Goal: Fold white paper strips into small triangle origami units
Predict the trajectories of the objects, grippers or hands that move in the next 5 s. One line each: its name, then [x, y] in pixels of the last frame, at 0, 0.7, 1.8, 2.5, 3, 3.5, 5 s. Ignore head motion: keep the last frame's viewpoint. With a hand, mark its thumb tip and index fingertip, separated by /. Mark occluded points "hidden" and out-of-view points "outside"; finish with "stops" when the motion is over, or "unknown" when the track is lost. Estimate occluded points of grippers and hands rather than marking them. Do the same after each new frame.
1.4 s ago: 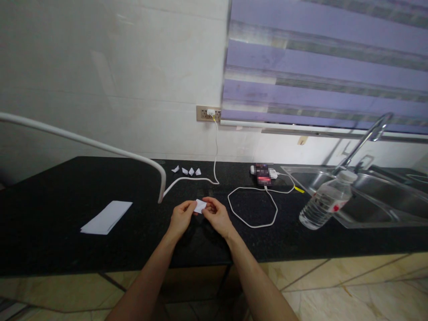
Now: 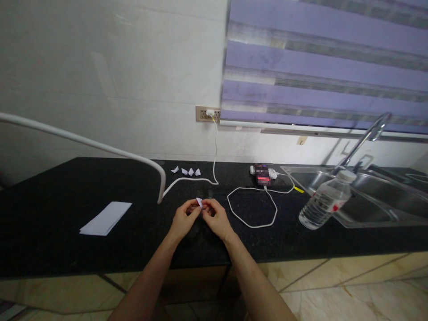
right hand: [204, 211]/[201, 204] [207, 206]/[204, 200] [201, 212]/[200, 202] [205, 208]/[202, 202] [202, 209]/[199, 204] [206, 207]/[201, 205] [210, 203]/[206, 206]

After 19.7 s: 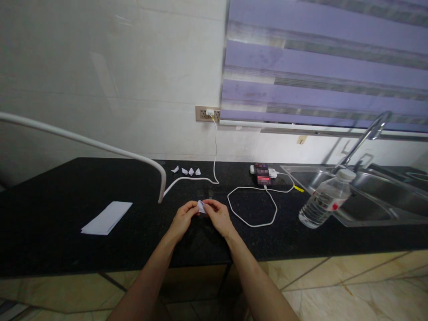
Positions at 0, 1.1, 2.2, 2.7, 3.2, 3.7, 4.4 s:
left hand: [200, 207]/[203, 208] [200, 206]/[200, 199] [202, 209]/[203, 204] [200, 208]/[201, 203] [197, 203]/[201, 208] [198, 205]/[201, 206] [199, 205]/[200, 202]

